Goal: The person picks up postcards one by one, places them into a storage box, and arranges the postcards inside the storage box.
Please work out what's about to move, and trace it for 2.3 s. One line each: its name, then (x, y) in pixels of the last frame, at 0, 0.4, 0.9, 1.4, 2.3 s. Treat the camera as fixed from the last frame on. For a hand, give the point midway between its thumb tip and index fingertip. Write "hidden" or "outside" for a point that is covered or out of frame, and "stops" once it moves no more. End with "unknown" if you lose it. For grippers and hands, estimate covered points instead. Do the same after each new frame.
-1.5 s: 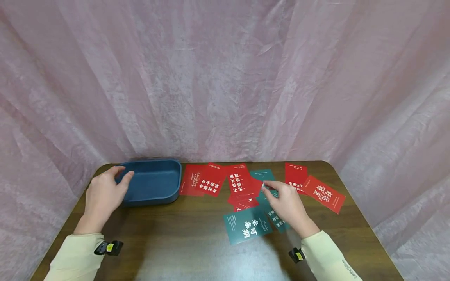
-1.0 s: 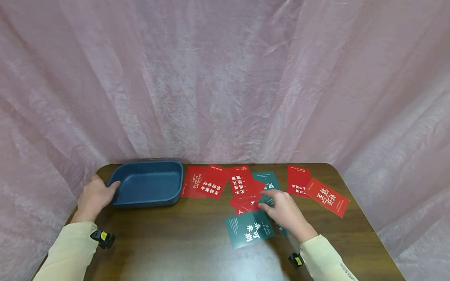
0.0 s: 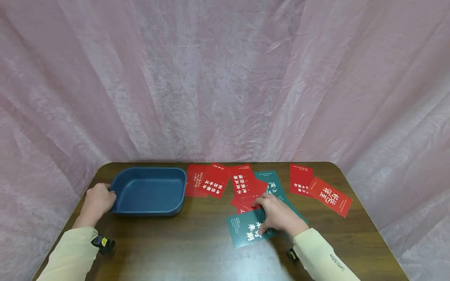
green postcard reading 未来可期: (252, 228) (252, 227) (250, 221) (248, 214) (241, 197)
left hand: (111, 189) (112, 191) (111, 193) (111, 196) (112, 198)
right hand: (252, 218) (254, 219) (252, 213) (255, 205) (248, 193)

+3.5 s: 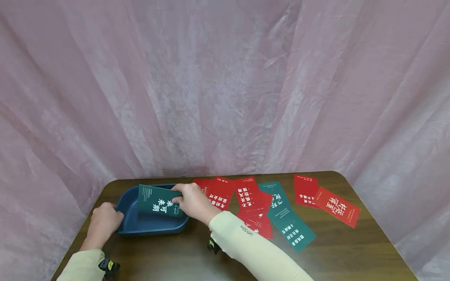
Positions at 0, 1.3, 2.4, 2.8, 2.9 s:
green postcard reading 未来可期: (160, 201) (152, 217) stops
right hand: (170, 195) (162, 210) (163, 215) (160, 212) (161, 211)

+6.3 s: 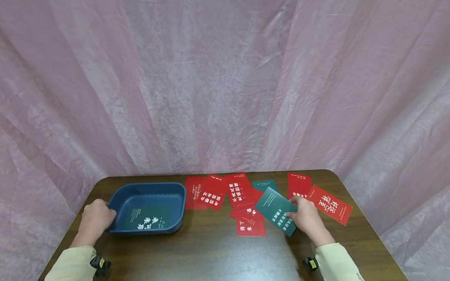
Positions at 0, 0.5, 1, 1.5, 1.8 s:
green postcard with three text lines: (278, 212) (278, 207) (276, 201) (263, 189) (252, 184)
right hand: (285, 208) (284, 203) (281, 196) (270, 184) (258, 177)

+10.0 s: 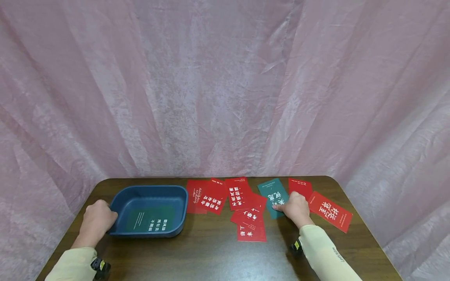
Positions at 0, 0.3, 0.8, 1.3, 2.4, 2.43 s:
green postcard reading 美好祝愿: (275, 198) (278, 195) (280, 193) (282, 186) (248, 167) (247, 167)
right hand: (278, 204) (281, 198) (285, 192) (287, 184) (254, 166) (254, 166)

